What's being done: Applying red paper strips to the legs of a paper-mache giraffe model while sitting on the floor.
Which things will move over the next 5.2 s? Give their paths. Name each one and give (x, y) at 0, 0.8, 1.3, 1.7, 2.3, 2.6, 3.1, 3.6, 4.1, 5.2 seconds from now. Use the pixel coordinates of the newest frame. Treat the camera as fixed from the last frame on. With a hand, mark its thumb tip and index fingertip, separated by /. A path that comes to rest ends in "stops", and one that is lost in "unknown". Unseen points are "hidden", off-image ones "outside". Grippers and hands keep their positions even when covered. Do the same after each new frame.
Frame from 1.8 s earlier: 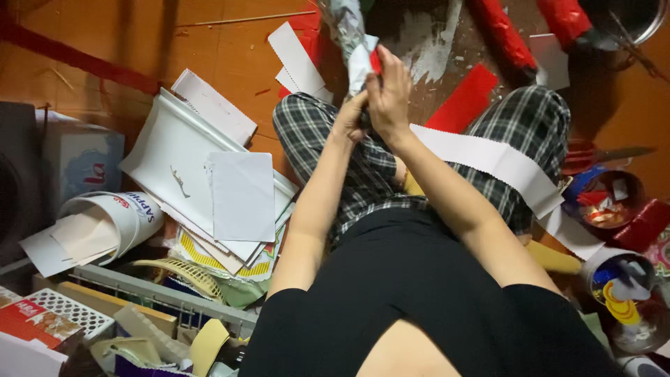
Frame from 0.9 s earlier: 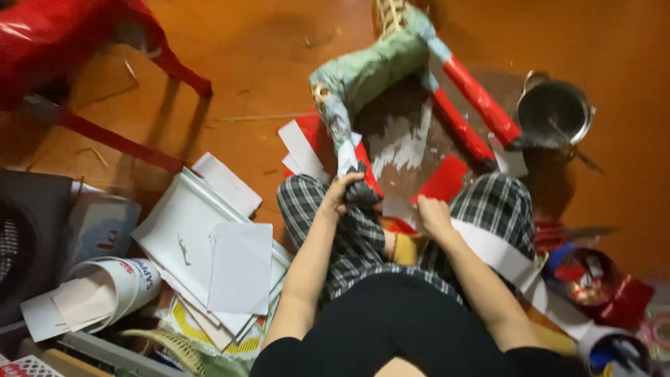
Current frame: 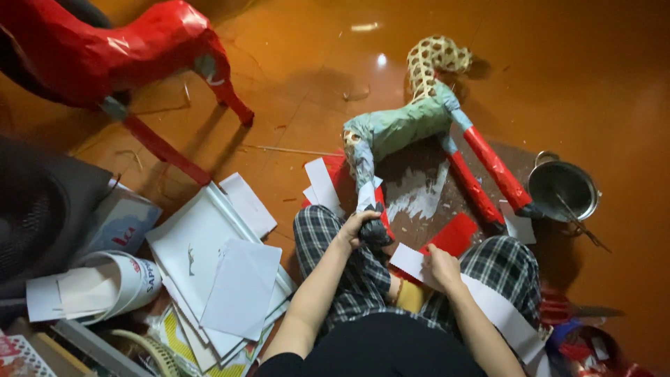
paper-mache giraffe model: (403, 128) (401, 129) (401, 130) (398, 131) (407, 129) (416, 131) (432, 130) (433, 128) (434, 127) (387, 139)
long red paper strip with white back: (487, 301) (434, 279) (434, 279) (490, 310) (487, 307) (489, 294) (590, 265) (613, 265) (556, 321) (463, 221)
left hand: (379, 215)/(375, 215) (382, 220)/(376, 220) (382, 219)/(377, 220) (385, 218)/(380, 218) (383, 217)/(386, 220) (372, 220)/(377, 222) (367, 213)/(373, 218) (365, 222)/(369, 224) (367, 225)/(370, 227) (348, 183)/(362, 187)
right hand: (425, 260)/(427, 252) (414, 280)/(382, 259) (403, 254)/(410, 257) (432, 271)/(437, 268) (438, 263)/(438, 263) (457, 245)/(459, 242) (581, 229)/(581, 224) (596, 188)/(590, 189) (519, 211)/(516, 211) (394, 209)/(386, 179)

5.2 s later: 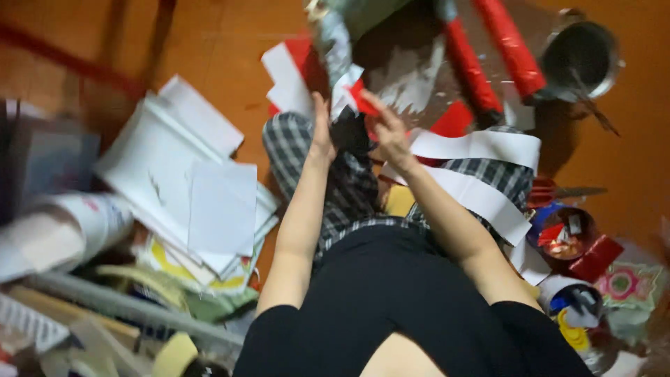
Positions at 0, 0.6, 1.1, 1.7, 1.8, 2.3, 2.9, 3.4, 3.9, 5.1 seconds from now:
paper-mache giraffe model: (361, 21) (337, 54) (337, 54) (337, 54) (337, 54) outside outside outside outside outside
long red paper strip with white back: (461, 145) (438, 144) (434, 140) (438, 134) (439, 136) (442, 137) (440, 142) (437, 135) (444, 132) (412, 85)
left hand: (314, 89)/(334, 87) (337, 125)/(337, 131) (328, 125)/(328, 131) (336, 130)/(335, 121) (335, 136)/(335, 123) (368, 127)/(358, 113) (361, 114)/(365, 108) (341, 99)/(365, 109) (373, 131)/(369, 119) (365, 119)/(356, 119)
right hand: (374, 123)/(363, 85) (370, 139)/(362, 110) (383, 125)/(387, 128) (380, 129)/(388, 136) (384, 129)/(392, 134) (380, 124)/(392, 114) (352, 125)/(359, 97) (343, 116)/(373, 77) (343, 120)/(354, 106) (387, 108)/(387, 111)

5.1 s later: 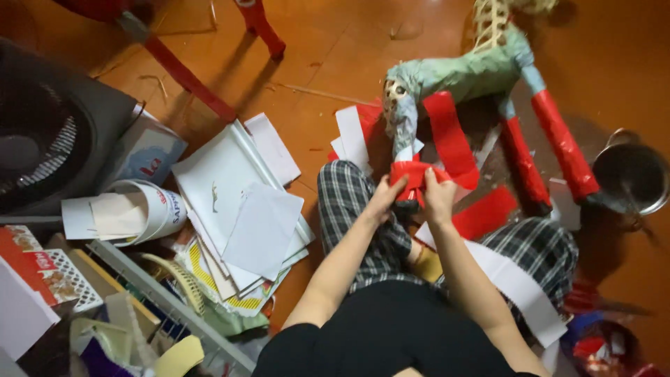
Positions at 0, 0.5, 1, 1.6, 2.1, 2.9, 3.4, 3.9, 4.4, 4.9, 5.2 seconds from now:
paper-mache giraffe model: (455, 75) (411, 117) (417, 113) (413, 126) (415, 119) (414, 105) (419, 102) (410, 102) (430, 97) (437, 84) (439, 85)
long red paper strip with white back: (456, 152) (461, 171) (456, 170) (451, 182) (397, 187) (418, 173) (445, 164) (398, 177) (371, 135) (401, 156) (410, 157)
left hand: (407, 173)/(398, 172) (409, 192)/(411, 190) (405, 182)/(407, 184) (389, 176)/(412, 186) (383, 186)/(353, 166) (420, 175)/(404, 168) (418, 180)/(403, 173) (408, 174)/(386, 155) (377, 115)/(351, 92) (406, 156)/(394, 150) (413, 166)/(396, 156)
right hand: (429, 168)/(429, 170) (511, 159)/(509, 153) (384, 182)/(412, 157) (381, 175)/(413, 154) (384, 176)/(396, 173) (417, 167)/(417, 170) (436, 179)/(428, 178) (389, 155)/(394, 162) (386, 168)/(410, 142) (414, 152)/(412, 159) (438, 150)/(439, 156)

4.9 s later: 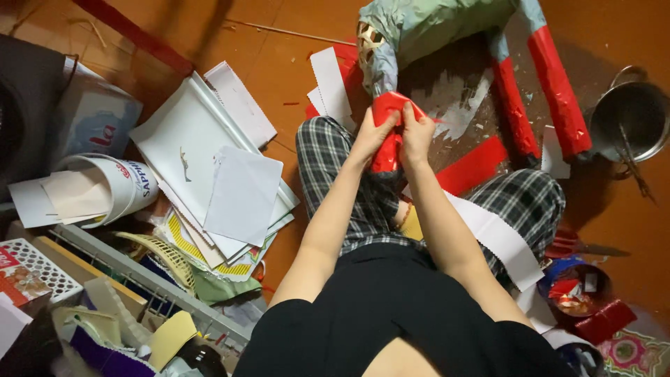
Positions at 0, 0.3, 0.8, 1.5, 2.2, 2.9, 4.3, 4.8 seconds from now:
long red paper strip with white back: (394, 109) (404, 110) (387, 122) (374, 109) (378, 101) (380, 102) (385, 106) (387, 104)
thin glue stick: hidden hidden hidden (626, 163) (626, 163) (571, 149) (582, 151) (589, 158)
left hand: (399, 110)/(385, 102) (407, 120)/(388, 109) (403, 133)/(377, 107) (377, 99)/(356, 67) (386, 96)/(377, 74) (387, 95)/(378, 74) (391, 95)/(389, 71) (393, 95)/(391, 72)
right hand: (408, 103)/(406, 112) (436, 101)/(437, 108) (382, 89)/(390, 85) (386, 97)/(395, 83) (616, 179)/(614, 177) (557, 163)/(559, 160) (585, 160)/(591, 153) (589, 167)/(594, 158)

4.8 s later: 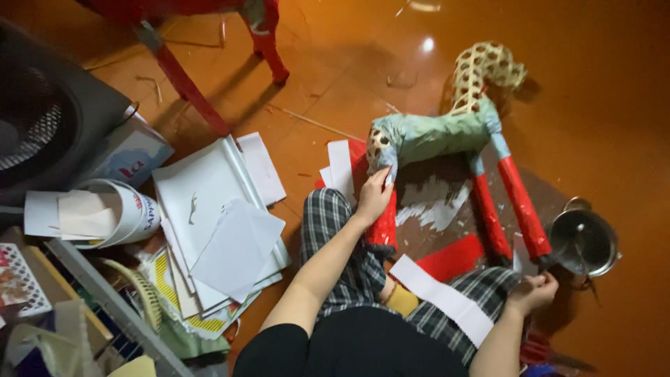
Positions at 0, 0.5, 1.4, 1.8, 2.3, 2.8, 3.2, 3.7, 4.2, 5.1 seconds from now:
long red paper strip with white back: (384, 188) (384, 185) (384, 185) (383, 185) (379, 182) (383, 182) (382, 181) (390, 179) (385, 178) (385, 173)
thin glue stick: (542, 268) (536, 275) (407, 212) (408, 201) (396, 199) (559, 249) (578, 262) (564, 267) stops
left hand: (390, 183)/(391, 166) (392, 182)/(392, 165) (378, 180)/(379, 167) (383, 192)/(380, 165) (378, 194)/(377, 165) (382, 183)/(385, 165) (378, 174)/(387, 171) (383, 188)/(391, 178) (382, 189)/(390, 177) (383, 183)/(388, 172)
right hand: (543, 276)/(547, 270) (542, 283)/(543, 274) (414, 233)/(410, 216) (418, 219)/(413, 206) (415, 223)/(409, 213) (564, 254)/(568, 239) (580, 274)/(590, 268) (548, 255)/(566, 242) outside (503, 306)/(486, 249)

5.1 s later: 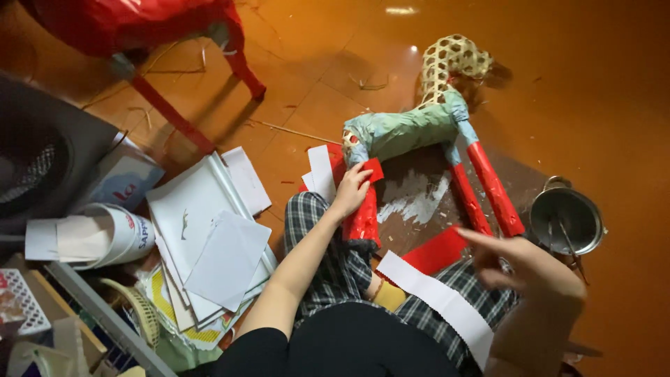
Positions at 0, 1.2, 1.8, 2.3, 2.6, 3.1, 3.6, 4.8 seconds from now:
long red paper strip with white back: (368, 173) (372, 171) (372, 173) (377, 173) stops
left hand: (368, 182)/(372, 171) (373, 181)/(379, 170) (373, 181)/(379, 171) (377, 182)/(383, 171) stops
right hand: (481, 287)/(456, 230) (547, 367)/(567, 303) (390, 217)/(387, 218) (403, 233)/(402, 233) (404, 234)/(403, 235) (484, 182)/(472, 184) unknown

